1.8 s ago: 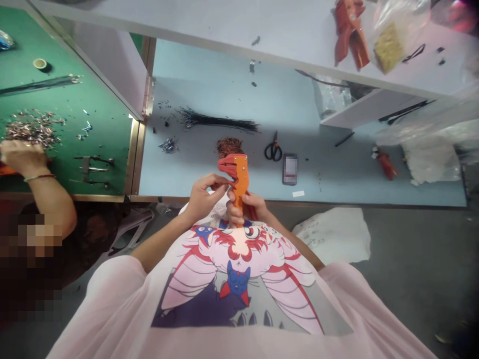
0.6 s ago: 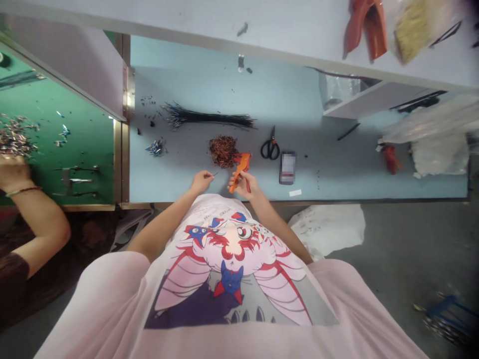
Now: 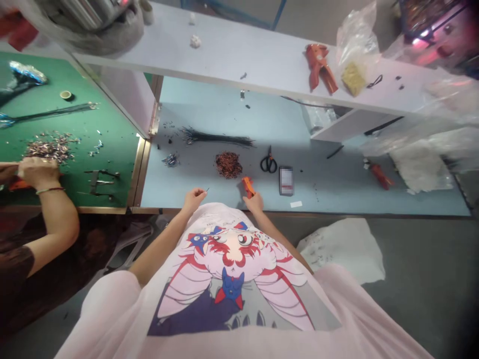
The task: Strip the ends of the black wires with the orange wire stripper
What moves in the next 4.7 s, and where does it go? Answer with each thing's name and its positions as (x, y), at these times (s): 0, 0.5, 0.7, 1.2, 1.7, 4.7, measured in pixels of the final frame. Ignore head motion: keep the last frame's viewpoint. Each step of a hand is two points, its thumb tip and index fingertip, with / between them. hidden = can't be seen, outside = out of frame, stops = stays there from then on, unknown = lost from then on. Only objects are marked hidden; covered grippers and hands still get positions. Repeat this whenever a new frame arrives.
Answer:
single black wire: (207, 190) (188, 196) (184, 197) (182, 198) hidden hidden
left hand: (207, 193)/(205, 195) (190, 196)/(189, 196) (186, 197)/(185, 198) (184, 199)/(182, 202) unknown
right hand: (243, 197)/(250, 195) (249, 191)/(255, 186) (242, 186)/(245, 179) (231, 170)/(232, 166) (229, 166)/(227, 166) (249, 202)/(259, 193)

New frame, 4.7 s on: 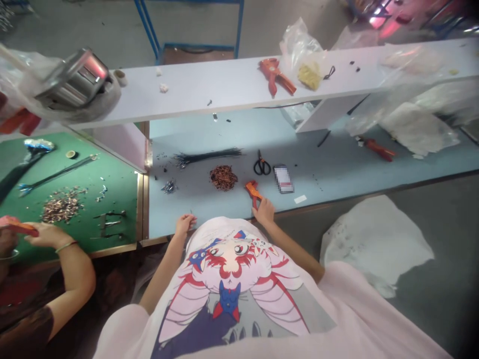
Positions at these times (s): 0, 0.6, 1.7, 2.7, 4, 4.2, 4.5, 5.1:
orange wire stripper: (254, 192) (231, 185) (194, 217) (199, 217) (221, 197) (217, 199) (216, 202) (188, 216)
single black wire: hidden (195, 196) (192, 201) (200, 199) (214, 193) (205, 193) stops
right hand: (253, 209)/(260, 198) (242, 209)/(228, 192) (224, 237)/(216, 231) (228, 232)/(221, 230) (227, 209)/(234, 216) (230, 206)/(229, 210) (237, 206)/(230, 207) (236, 226)/(224, 222)

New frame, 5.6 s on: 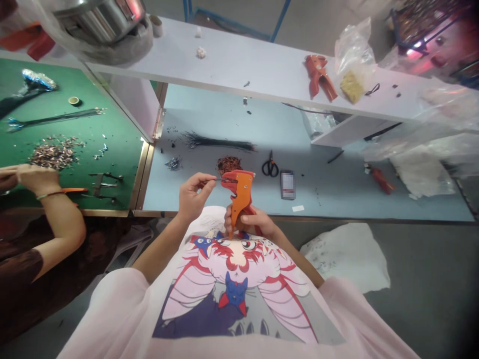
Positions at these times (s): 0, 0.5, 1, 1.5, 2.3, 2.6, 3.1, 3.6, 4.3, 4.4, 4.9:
orange wire stripper: (241, 193) (240, 193) (239, 191) (237, 184) (222, 198) stops
single black wire: (220, 179) (221, 180) (221, 180) (217, 175) (211, 175) (215, 182) (226, 190) (226, 194) (228, 195) (226, 194) hidden
left hand: (214, 182)/(215, 179) (215, 183)/(216, 180) (215, 183)/(216, 181) (212, 178)/(213, 177) (209, 178)/(211, 177) (213, 184)/(215, 183) (224, 193)/(227, 191) (224, 196)/(227, 194) (219, 196)/(219, 199) (216, 197)/(217, 199) (190, 198)/(193, 201)
right hand: (242, 219)/(229, 214) (241, 216)/(230, 215) (238, 211)/(234, 215) (241, 201)/(231, 201) (229, 205)/(230, 195) (225, 194)/(225, 191) (228, 193)/(227, 192) (227, 196)/(226, 196) (223, 194)/(226, 199) (222, 194)/(224, 199) (233, 189)/(230, 191)

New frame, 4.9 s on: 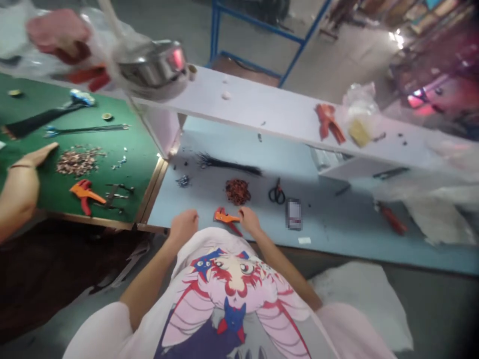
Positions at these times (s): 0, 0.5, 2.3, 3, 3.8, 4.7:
orange wire stripper: (227, 219) (227, 219) (238, 214) (241, 220) (247, 225) (244, 207)
single black wire: hidden hidden (211, 212) (226, 212) (237, 225) (236, 210)
left hand: (197, 218)/(199, 220) (202, 218)/(202, 219) (214, 216)/(211, 213) (223, 217)/(223, 215) (237, 226)/(239, 225) (237, 208)/(237, 207)
right hand: (239, 213)/(236, 215) (245, 210)/(241, 209) (242, 220)/(236, 220) (249, 222)/(231, 224) (254, 226)/(237, 236) (250, 212)/(242, 219)

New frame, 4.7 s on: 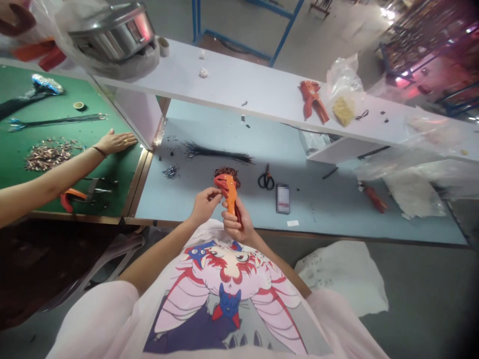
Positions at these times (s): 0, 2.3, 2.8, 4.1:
orange wire stripper: (229, 192) (202, 204) stops
single black wire: (222, 196) hidden hidden (210, 209)
right hand: (236, 198)/(227, 205) (217, 218)/(214, 220) (219, 216)/(216, 222) (211, 212)/(209, 212)

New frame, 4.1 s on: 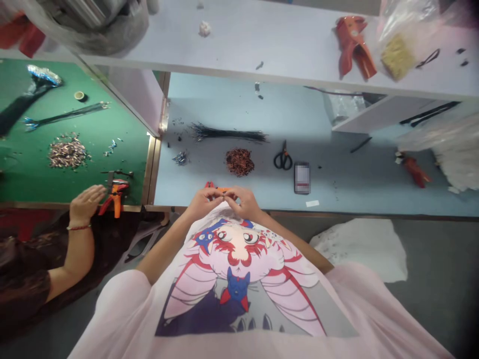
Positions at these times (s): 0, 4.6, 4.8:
single black wire: (225, 195) hidden (246, 142)
left hand: (224, 198)/(224, 198) (182, 193)/(169, 198) (183, 193)/(169, 199)

